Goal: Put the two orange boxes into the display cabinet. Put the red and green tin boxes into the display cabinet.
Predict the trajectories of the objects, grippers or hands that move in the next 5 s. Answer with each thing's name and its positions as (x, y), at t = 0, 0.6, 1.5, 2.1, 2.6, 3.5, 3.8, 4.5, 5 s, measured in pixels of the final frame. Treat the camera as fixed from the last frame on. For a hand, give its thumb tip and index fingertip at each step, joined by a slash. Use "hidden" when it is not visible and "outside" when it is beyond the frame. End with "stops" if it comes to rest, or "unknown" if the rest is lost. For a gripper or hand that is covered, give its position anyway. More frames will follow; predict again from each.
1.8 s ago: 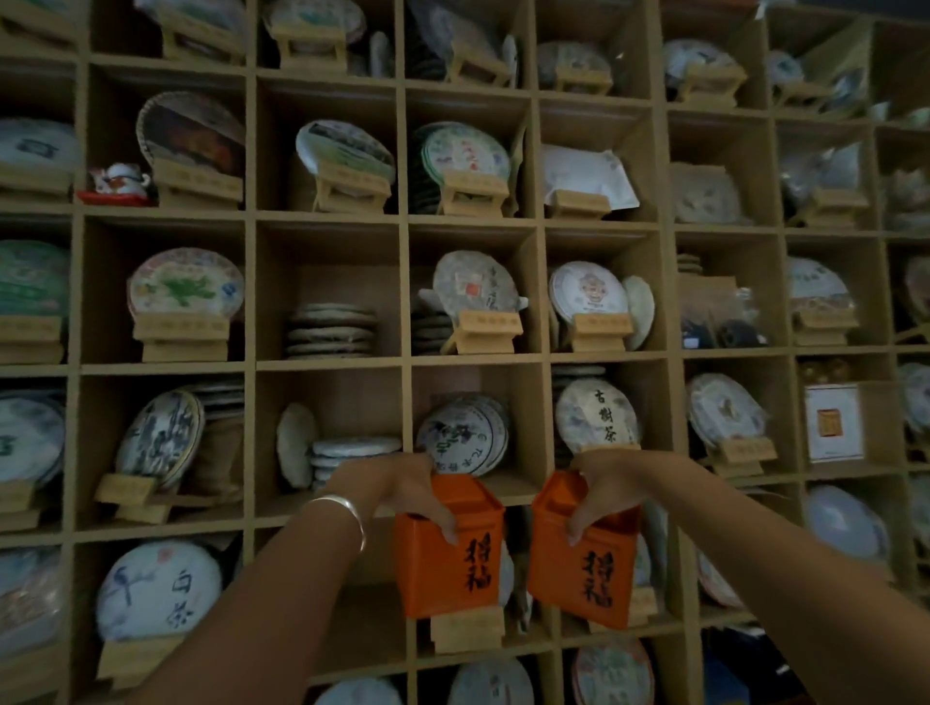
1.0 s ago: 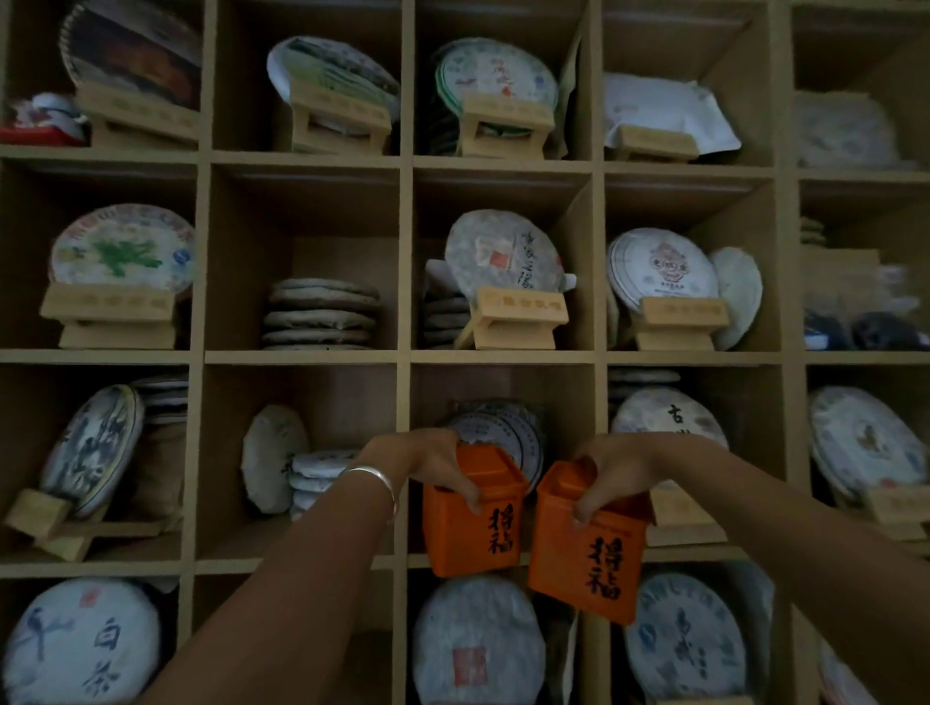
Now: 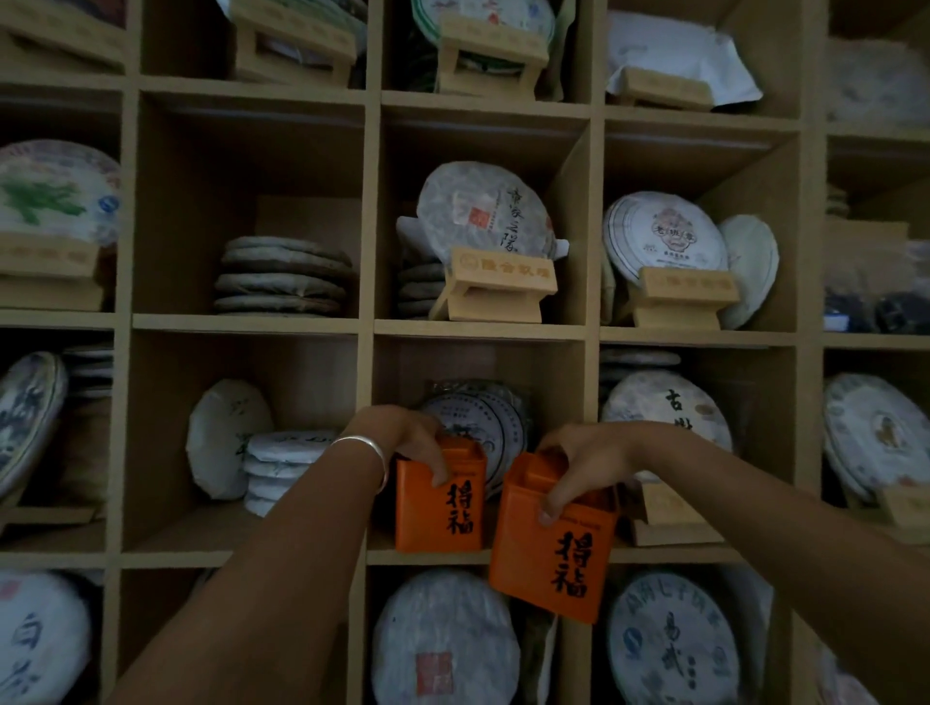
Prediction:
orange box with black characters: (554, 539) (534, 491) (530, 501) (530, 502) (528, 499) (529, 498) (530, 497) (524, 492) (524, 492)
left hand: (438, 491)/(436, 458) (424, 482)/(457, 441) (441, 477)/(461, 437) (441, 468)/(465, 445) (442, 468)/(464, 442) (444, 470)/(466, 444) (477, 450)/(481, 426) (709, 580)/(733, 569) unknown
right hand: (542, 522)/(533, 487) (520, 488)/(496, 425) (511, 480)/(496, 417) (540, 473)/(507, 443) (540, 471)/(504, 440) (534, 475)/(505, 440) (532, 459)/(526, 440) (890, 616)/(867, 574) unknown

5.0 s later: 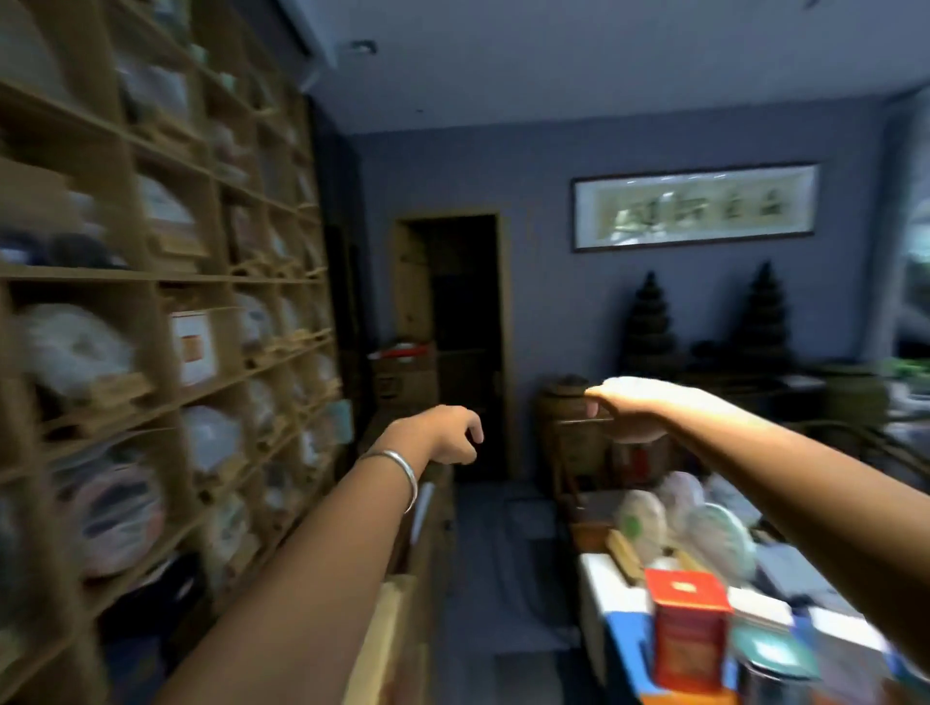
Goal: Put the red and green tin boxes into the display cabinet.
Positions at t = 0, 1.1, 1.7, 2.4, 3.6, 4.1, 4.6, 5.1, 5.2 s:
red tin box: (687, 628) (687, 628) (687, 628) (694, 628) outside hidden hidden hidden hidden
green tin box: (775, 669) (775, 669) (775, 669) (773, 671) (534, 618) hidden hidden hidden hidden
left hand: (466, 455)/(478, 443) (779, 594)/(765, 564) (696, 608)/(687, 560) (698, 624)/(685, 575) (541, 654)/(401, 612) unknown
right hand: (603, 424)/(595, 417) (916, 582)/(882, 547) (799, 665)/(777, 617) (798, 684)/(774, 643) (550, 586)/(483, 544) unknown

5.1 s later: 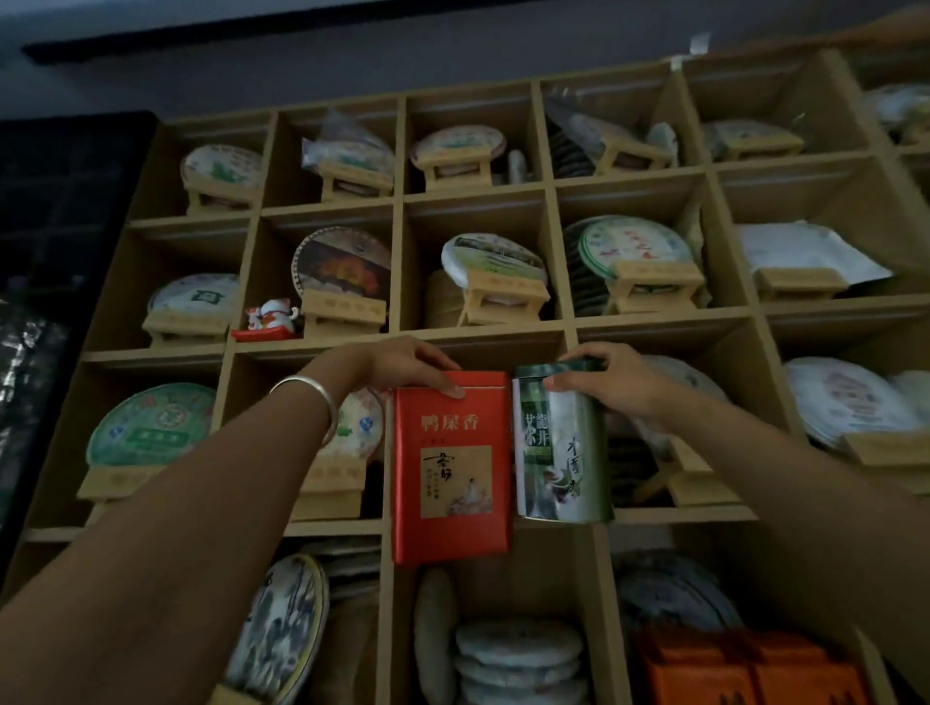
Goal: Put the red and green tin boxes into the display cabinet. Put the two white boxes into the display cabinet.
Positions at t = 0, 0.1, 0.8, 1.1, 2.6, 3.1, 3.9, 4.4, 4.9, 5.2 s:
red tin box: (452, 467) (455, 454) (456, 446) (446, 448) stops
green tin box: (561, 443) (557, 432) (544, 443) (539, 450) (529, 452) stops
left hand: (464, 394)/(466, 371) (467, 383)/(468, 366) (466, 393)/(464, 373) (450, 396)/(458, 381) (459, 435)/(459, 373) (457, 436)/(460, 375) (460, 439)/(459, 369) (494, 422)/(497, 401) (857, 658)/(856, 629) unknown
right hand: (544, 388)/(555, 367) (537, 377)/(551, 360) (521, 398)/(536, 383) (517, 405)/(531, 389) (518, 437)/(519, 394) (524, 440)/(518, 395) (516, 442)/(514, 373) (560, 437)/(556, 397) outside unknown

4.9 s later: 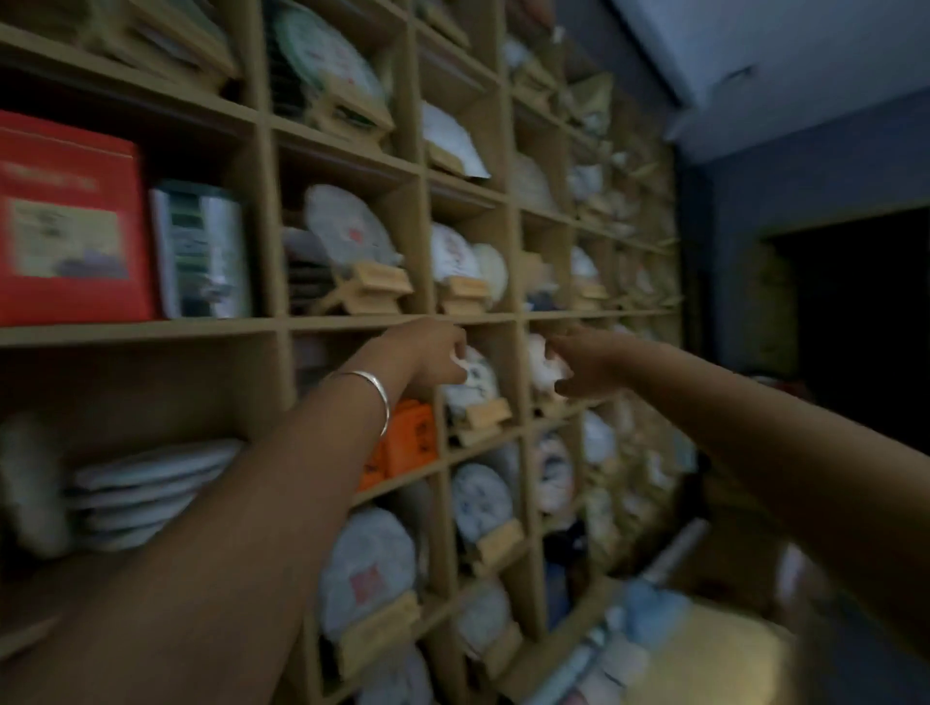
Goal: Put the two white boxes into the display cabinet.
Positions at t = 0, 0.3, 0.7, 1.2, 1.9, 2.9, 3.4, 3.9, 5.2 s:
white box with black calligraphy: hidden hidden outside outside outside outside outside outside (231, 703)
left hand: (461, 373)/(460, 362) (819, 472)/(809, 458) outside outside outside outside outside/(761, 672) outside outside/(155, 690)
right hand: (552, 386)/(542, 351) outside unknown

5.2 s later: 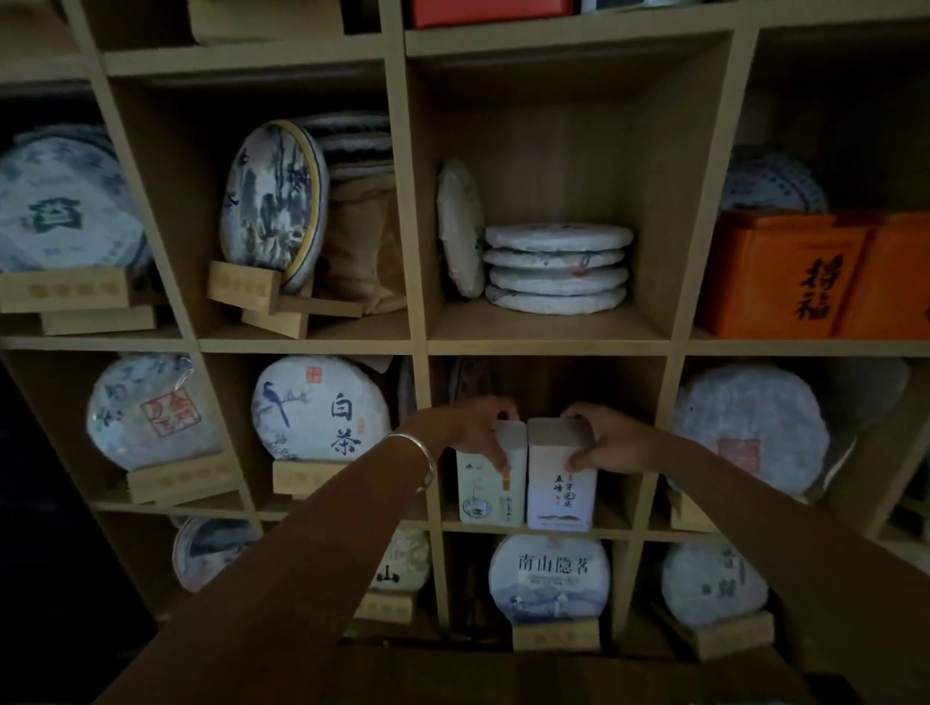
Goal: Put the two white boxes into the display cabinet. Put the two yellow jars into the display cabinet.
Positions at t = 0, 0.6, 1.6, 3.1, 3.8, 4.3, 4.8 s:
white box with round emblem: (491, 474) (474, 469) (470, 476) hidden hidden hidden hidden
white box with black calligraphy: (561, 474) (541, 468) (538, 473) hidden hidden hidden hidden
left hand: (503, 471)/(511, 428) (481, 465)/(493, 424) (559, 429)/(549, 395) unknown
right hand: (568, 467)/(559, 422) (546, 459)/(537, 420) (573, 456)/(575, 377) unknown

